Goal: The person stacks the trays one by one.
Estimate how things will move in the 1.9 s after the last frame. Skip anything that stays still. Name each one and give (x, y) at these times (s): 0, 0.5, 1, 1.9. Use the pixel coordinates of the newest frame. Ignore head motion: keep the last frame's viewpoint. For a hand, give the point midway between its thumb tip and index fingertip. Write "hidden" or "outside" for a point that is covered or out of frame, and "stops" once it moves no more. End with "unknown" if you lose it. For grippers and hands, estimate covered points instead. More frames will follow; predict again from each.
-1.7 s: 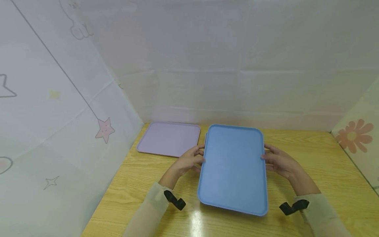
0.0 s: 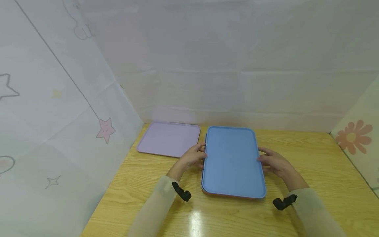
left hand: (202, 149) (201, 150) (200, 150) (186, 145)

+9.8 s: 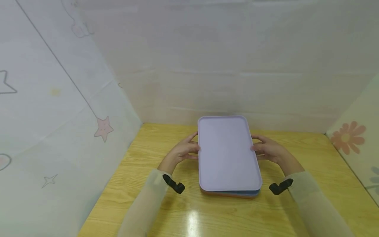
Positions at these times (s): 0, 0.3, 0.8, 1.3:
right hand: (245, 143) (247, 145) (247, 149) (246, 151)

